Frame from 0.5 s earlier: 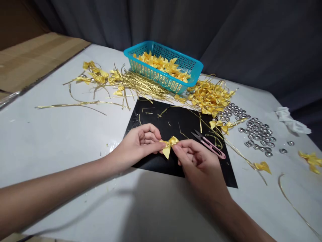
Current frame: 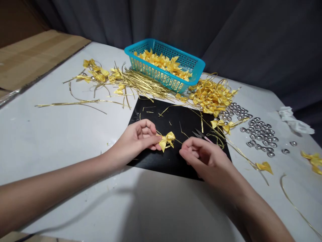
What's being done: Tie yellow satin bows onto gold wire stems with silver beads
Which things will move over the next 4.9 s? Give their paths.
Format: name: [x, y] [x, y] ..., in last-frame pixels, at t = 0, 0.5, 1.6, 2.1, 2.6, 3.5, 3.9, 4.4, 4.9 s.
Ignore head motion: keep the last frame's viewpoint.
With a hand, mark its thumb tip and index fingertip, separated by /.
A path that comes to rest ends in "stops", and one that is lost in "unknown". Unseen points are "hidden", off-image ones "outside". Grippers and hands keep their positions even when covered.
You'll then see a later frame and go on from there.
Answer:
yellow satin bow with gold wire: [167, 141] [170, 148] [169, 152] [166, 153] stops
left hand: [165, 139]/[156, 135] [168, 146]/[159, 139] [171, 149]/[168, 152] [170, 145]/[167, 149] [169, 143]/[167, 148] [171, 146]/[167, 151] [171, 143]/[167, 148] stops
right hand: [177, 149]/[181, 155] [171, 150]/[173, 153] [178, 145]/[176, 150] [172, 156]/[175, 157] [170, 154]/[170, 153] [170, 152]/[171, 152] [170, 157]/[174, 154] [170, 160]/[174, 160] [170, 155]/[171, 152]

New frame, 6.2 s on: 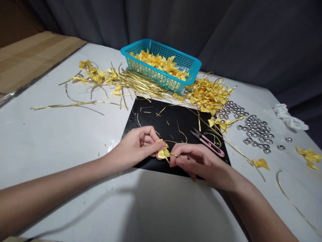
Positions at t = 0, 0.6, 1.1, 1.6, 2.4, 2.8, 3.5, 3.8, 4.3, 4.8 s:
yellow satin bow with gold wire: [164, 152] [165, 152] [166, 150] [168, 152] [173, 152] [179, 178] [172, 154] [170, 156] [167, 153] [164, 160]
left hand: [168, 144]/[158, 146] [169, 145]/[160, 147] [170, 146]/[161, 146] [172, 154]/[165, 149] [170, 154]/[163, 146] [172, 179]/[156, 173] [166, 154]/[168, 155] [171, 164]/[168, 163] [162, 161]/[170, 158] [159, 166]/[175, 160]
right hand: [173, 159]/[173, 166] [173, 151]/[170, 152] [179, 140]/[178, 144] [171, 145]/[171, 146] [175, 141]/[175, 157] [183, 138]/[178, 152] [297, 114]/[293, 134] [305, 123]/[297, 148] [306, 132]/[269, 153] [301, 131]/[282, 153]

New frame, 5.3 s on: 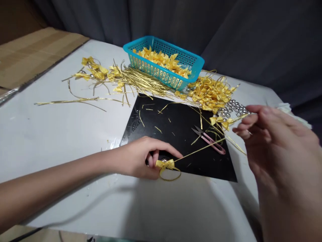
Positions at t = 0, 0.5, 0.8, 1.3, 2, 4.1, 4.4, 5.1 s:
yellow satin bow with gold wire: [166, 165] [166, 187] [169, 186] [170, 185] [170, 185] [172, 157] [173, 156] [175, 158]
pink thread snips: [210, 140] [210, 140] [210, 140] [214, 138] [210, 155] stops
left hand: [157, 174]/[180, 160] [160, 196]/[186, 181] [164, 197]/[188, 181] [165, 197]/[190, 179] [165, 196]/[190, 178] [171, 166]/[172, 162] [172, 159]/[170, 159] [174, 162]/[173, 153]
right hand: [257, 110]/[251, 108] [218, 115]/[213, 120] [213, 143]/[216, 139] [214, 141]/[210, 139] [208, 151]/[199, 135] unknown

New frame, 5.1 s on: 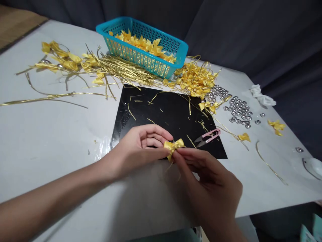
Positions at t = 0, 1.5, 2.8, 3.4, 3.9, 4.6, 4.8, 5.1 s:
yellow satin bow with gold wire: [174, 147] [165, 143] [168, 145] [166, 144] [164, 140] [167, 143] [168, 143] [165, 144]
left hand: [173, 151]/[171, 143] [165, 142]/[142, 141] [166, 141]/[140, 139] [164, 143]/[142, 140] [162, 138]/[139, 138] [165, 144]/[143, 142] [167, 144]/[145, 142] [163, 145]/[143, 139]
right hand: [176, 157]/[177, 152] [207, 164]/[201, 164] [186, 172]/[173, 158] [196, 159]/[193, 156] [184, 169]/[171, 155] [172, 156]/[168, 152] [171, 151]/[171, 151] [181, 160]/[180, 164]

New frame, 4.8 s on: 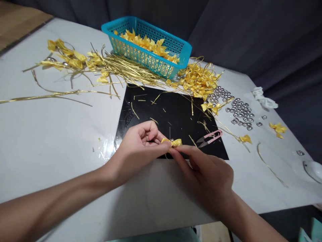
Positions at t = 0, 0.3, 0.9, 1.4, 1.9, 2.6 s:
yellow satin bow with gold wire: [172, 143] [169, 143] [173, 154] [171, 148] [170, 144] [171, 144]
left hand: [171, 143]/[149, 141] [166, 145]/[148, 138] [168, 156]/[154, 148] [168, 150]/[148, 142] [167, 143]/[145, 138] [168, 143]/[146, 139]
right hand: [175, 151]/[174, 151] [185, 160]/[184, 163] [195, 144]/[191, 149] [196, 137]/[194, 138] [195, 175]/[179, 161] [197, 153]/[194, 146]

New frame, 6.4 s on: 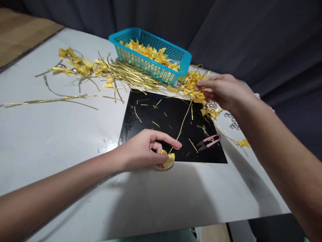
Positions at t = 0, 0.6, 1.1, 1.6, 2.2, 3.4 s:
pink thread snips: hidden [212, 145] [209, 140] [215, 154] [198, 162] [192, 160]
left hand: [171, 160]/[180, 149] [178, 168]/[186, 148] [177, 172]/[188, 151] [178, 175]/[187, 148] [178, 175]/[188, 149] [178, 173]/[187, 145]
right hand: [197, 83]/[196, 90] [214, 149]/[207, 141] [209, 142]/[207, 138] [214, 157]/[206, 157] [189, 170]/[198, 171] [189, 160]/[190, 166]

